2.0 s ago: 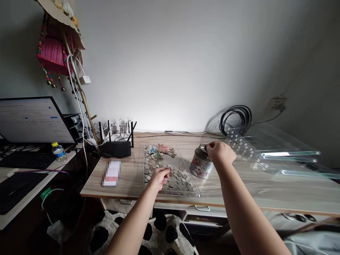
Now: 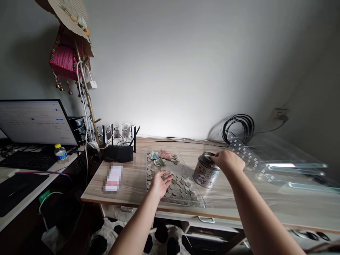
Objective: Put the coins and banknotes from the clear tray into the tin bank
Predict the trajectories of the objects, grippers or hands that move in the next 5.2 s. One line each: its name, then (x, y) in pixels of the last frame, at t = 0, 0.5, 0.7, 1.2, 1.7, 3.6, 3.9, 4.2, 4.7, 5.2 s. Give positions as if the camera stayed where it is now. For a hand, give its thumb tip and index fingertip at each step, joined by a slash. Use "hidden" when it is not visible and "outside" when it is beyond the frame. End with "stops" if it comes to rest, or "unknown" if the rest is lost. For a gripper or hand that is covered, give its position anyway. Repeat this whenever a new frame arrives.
handful of silver and gold coins: hidden hidden hidden hidden hidden (151, 186) (153, 186) (154, 185) (161, 179) (160, 177)
left hand: (163, 171)/(166, 170) (161, 169)/(167, 169) (162, 168)/(169, 170) (165, 171)/(168, 170) (160, 170)/(163, 168) (147, 170)/(151, 169) (149, 171)/(152, 169) (146, 169)/(148, 167) (162, 171)/(164, 171) (157, 171)/(163, 170)
right hand: (213, 156)/(215, 157) (168, 182)/(165, 182) (176, 173)/(174, 175) (212, 155)/(213, 156) (195, 157)/(195, 157) (152, 195)/(150, 193) unknown

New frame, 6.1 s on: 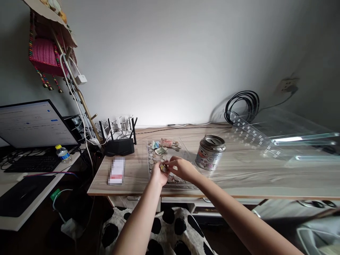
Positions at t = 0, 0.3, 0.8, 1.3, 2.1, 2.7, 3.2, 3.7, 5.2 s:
handful of silver and gold coins: (163, 169) (166, 169) (166, 167) (165, 167) (169, 170) (171, 167) (169, 168) (163, 169) (161, 168)
left hand: (162, 160)/(166, 160) (166, 164)/(167, 162) (165, 158)/(168, 162) (165, 161)/(169, 162) (170, 160)/(173, 163) (175, 158)/(178, 161) (170, 156)/(173, 161) (164, 159)/(166, 162) (162, 164)/(163, 159)
right hand: (169, 168)/(165, 167) (188, 147)/(186, 148) (204, 138)/(205, 138) (182, 149)/(184, 151) (176, 157)/(174, 158) (174, 158)/(175, 160) (174, 155)/(175, 158) (212, 137)/(214, 140) (209, 139)/(211, 138)

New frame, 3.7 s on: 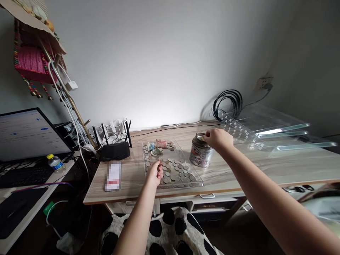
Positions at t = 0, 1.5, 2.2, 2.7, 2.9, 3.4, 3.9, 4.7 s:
left hand: (160, 160)/(162, 164) (158, 166)/(158, 161) (159, 166)/(160, 162) (158, 162)/(159, 161) (158, 162)/(160, 162) (161, 167)/(161, 163) stops
right hand: (203, 136)/(205, 138) (200, 138)/(202, 137) (174, 156)/(172, 155) (197, 139)/(194, 139) (167, 163)/(164, 163) (195, 139)/(195, 141) (173, 154)/(172, 154) (200, 136)/(203, 136)

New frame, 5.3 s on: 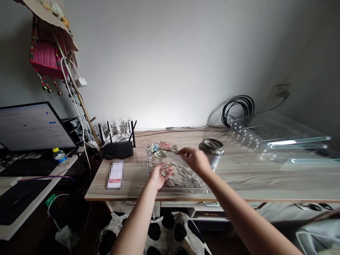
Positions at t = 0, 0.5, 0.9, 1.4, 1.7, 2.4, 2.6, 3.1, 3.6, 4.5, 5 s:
handful of silver coins: hidden hidden hidden hidden hidden hidden (159, 177) (158, 179) (158, 179) (179, 179) (184, 179)
left hand: (164, 164)/(166, 163) (162, 164)/(166, 163) (158, 160)/(166, 161) (158, 162)/(164, 161) (153, 161)/(161, 160) (149, 158)/(159, 160) (150, 159)/(158, 162) (150, 161)/(157, 162) (150, 161)/(157, 162) (152, 162)/(157, 162) (154, 163)/(158, 163)
right hand: (181, 154)/(180, 154) (211, 142)/(213, 143) (166, 176)/(160, 173) (212, 141)/(216, 144) (211, 142)/(215, 144) (162, 185)/(156, 178) (162, 184)/(158, 179) (160, 185)/(160, 187) (164, 185)/(159, 186) (188, 185)/(180, 184) unknown

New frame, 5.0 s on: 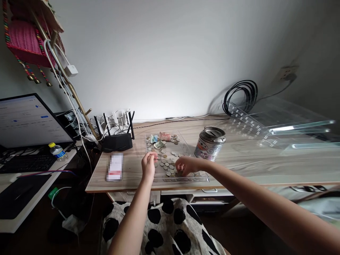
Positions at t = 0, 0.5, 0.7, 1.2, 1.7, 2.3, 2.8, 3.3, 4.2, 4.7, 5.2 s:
handful of silver coins: (184, 169) (188, 170) (187, 169) (167, 164) (166, 164) (167, 164) (167, 162) (168, 165) (168, 164) (165, 161) (167, 164)
left hand: (153, 155)/(157, 155) (155, 156)/(158, 155) (156, 156)/(159, 155) (167, 157)/(169, 157) (169, 157)/(168, 156) (169, 157)/(169, 154) (167, 156)/(169, 156) (170, 161)/(172, 156) (170, 161)/(171, 155) (164, 155)/(164, 153) (169, 159)/(171, 155)

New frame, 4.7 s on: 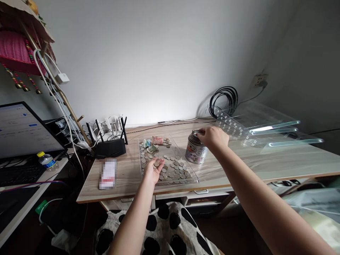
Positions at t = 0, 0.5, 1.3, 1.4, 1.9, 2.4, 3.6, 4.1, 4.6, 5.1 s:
folded green banknote: (152, 149) (152, 149) (152, 149) (152, 149) (152, 149) (152, 149) hidden (158, 145) stops
left hand: (156, 160)/(156, 157) (161, 163)/(162, 160) (155, 158)/(161, 157) (154, 158)/(161, 157) (154, 158)/(161, 158) (151, 156)/(161, 156) (159, 176)/(161, 182) (161, 179)/(162, 184) (161, 179)/(162, 184) (141, 168)/(146, 169)
right hand: (196, 134)/(197, 133) (176, 146)/(173, 147) (159, 170)/(156, 170) (159, 170)/(157, 172) (201, 132)/(199, 133) (162, 163)/(160, 164) unknown

